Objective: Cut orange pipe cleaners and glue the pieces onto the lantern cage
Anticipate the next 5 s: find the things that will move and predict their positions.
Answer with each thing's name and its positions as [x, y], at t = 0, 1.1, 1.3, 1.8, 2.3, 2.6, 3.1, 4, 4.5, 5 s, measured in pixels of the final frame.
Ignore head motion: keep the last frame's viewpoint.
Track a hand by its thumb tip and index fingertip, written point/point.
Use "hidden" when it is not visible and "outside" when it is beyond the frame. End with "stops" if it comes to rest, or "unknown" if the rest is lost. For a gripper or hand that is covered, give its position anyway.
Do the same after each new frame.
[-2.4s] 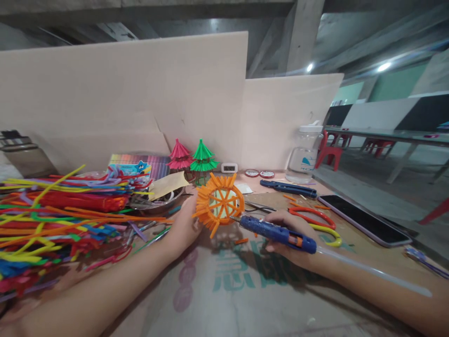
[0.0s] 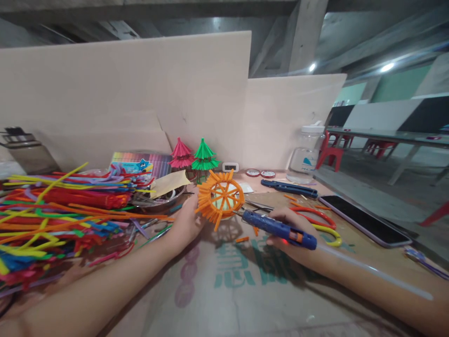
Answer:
blue hot glue gun: [279, 229] [278, 229] [277, 228] [275, 228] [280, 231] [279, 231] [278, 230] [283, 190] [252, 173] [251, 178]
right hand: [265, 237]/[266, 225] [263, 238]/[263, 224] [263, 237]/[262, 223] [263, 238]/[262, 225] [265, 239]/[263, 221] [265, 238]/[264, 221] [264, 239]/[262, 223] [274, 197]/[272, 204] [248, 179]/[252, 180] [251, 187]/[253, 182]

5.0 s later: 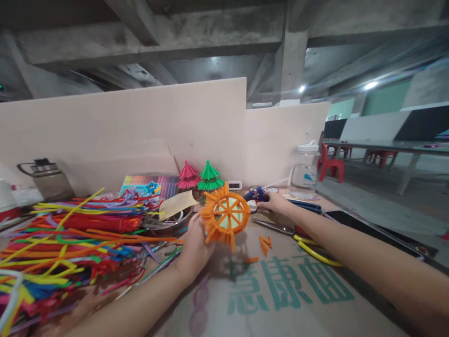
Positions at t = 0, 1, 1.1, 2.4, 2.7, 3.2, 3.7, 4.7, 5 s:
orange pipe-cleaner lantern cage: [226, 217] [228, 214] [228, 214] [235, 219] [236, 219] [236, 218] [236, 219] [232, 220] [232, 220]
short orange pipe-cleaner piece: [252, 260] [252, 260] [252, 258] [253, 227] [253, 227] [254, 227] [252, 227] hidden hidden
right hand: [257, 205]/[259, 199] [254, 263]/[251, 261] [254, 261]/[254, 264] [251, 228]/[255, 245] [251, 227]/[254, 244] [256, 225]/[254, 243] [252, 229]/[255, 246] [255, 223]/[257, 236] [255, 229]/[258, 244]

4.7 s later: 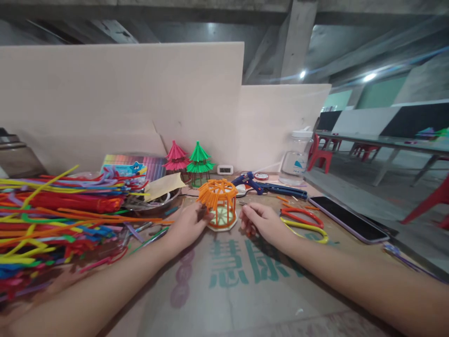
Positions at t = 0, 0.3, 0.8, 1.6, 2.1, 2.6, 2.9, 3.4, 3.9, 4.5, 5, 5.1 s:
orange pipe-cleaner lantern cage: [219, 203] [218, 203] [218, 203] [219, 204] [220, 205] [213, 200] stops
blue hot glue gun: [246, 181] [246, 181] [246, 181] [246, 181] [245, 180] [271, 188] [268, 189] [267, 192] [264, 216] [261, 221] stops
left hand: [213, 213]/[210, 214] [213, 213]/[210, 214] [214, 211]/[213, 209] [212, 211]/[210, 210] [220, 218]/[216, 205] [214, 211]/[203, 214] [211, 212]/[205, 213] [213, 214]/[205, 214] [209, 213]/[211, 202] [210, 212]/[208, 197] stops
right hand: [241, 206]/[242, 219] [240, 212]/[243, 226] [239, 214]/[242, 228] [263, 183]/[265, 176] [246, 190]/[247, 184] [260, 190]/[259, 193] [256, 194]/[256, 200] [257, 198]/[254, 201] [250, 224]/[251, 217] [248, 230]/[251, 224] [247, 229]/[249, 217] [248, 230]/[249, 217]

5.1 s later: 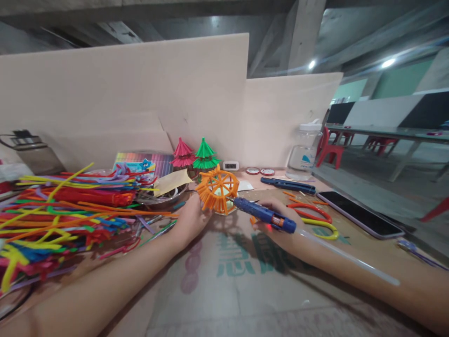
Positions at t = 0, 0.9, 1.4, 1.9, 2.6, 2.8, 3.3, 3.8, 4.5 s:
left hand: [214, 205]/[217, 193] [215, 204]/[217, 192] [215, 206]/[216, 192] [215, 207]/[215, 192] [215, 207]/[215, 193] [216, 207]/[215, 193] [217, 206]/[215, 203] [217, 206]/[217, 197] [216, 207]/[215, 192]

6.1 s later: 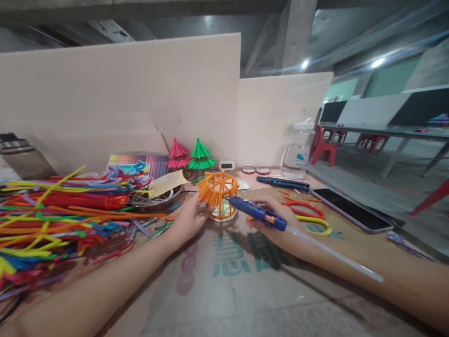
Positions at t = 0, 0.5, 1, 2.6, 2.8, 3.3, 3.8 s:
blue hot glue gun: [258, 213] [259, 210] [258, 213] [247, 174] stops
short orange pipe-cleaner piece: hidden hidden hidden [256, 216] [256, 216] [254, 211] [242, 206]
right hand: [249, 221]/[248, 205] [251, 220]/[249, 204] [249, 222]/[248, 205] [260, 181]/[261, 184] [254, 208]/[252, 209] [254, 204]/[252, 207] [241, 210]/[239, 212]

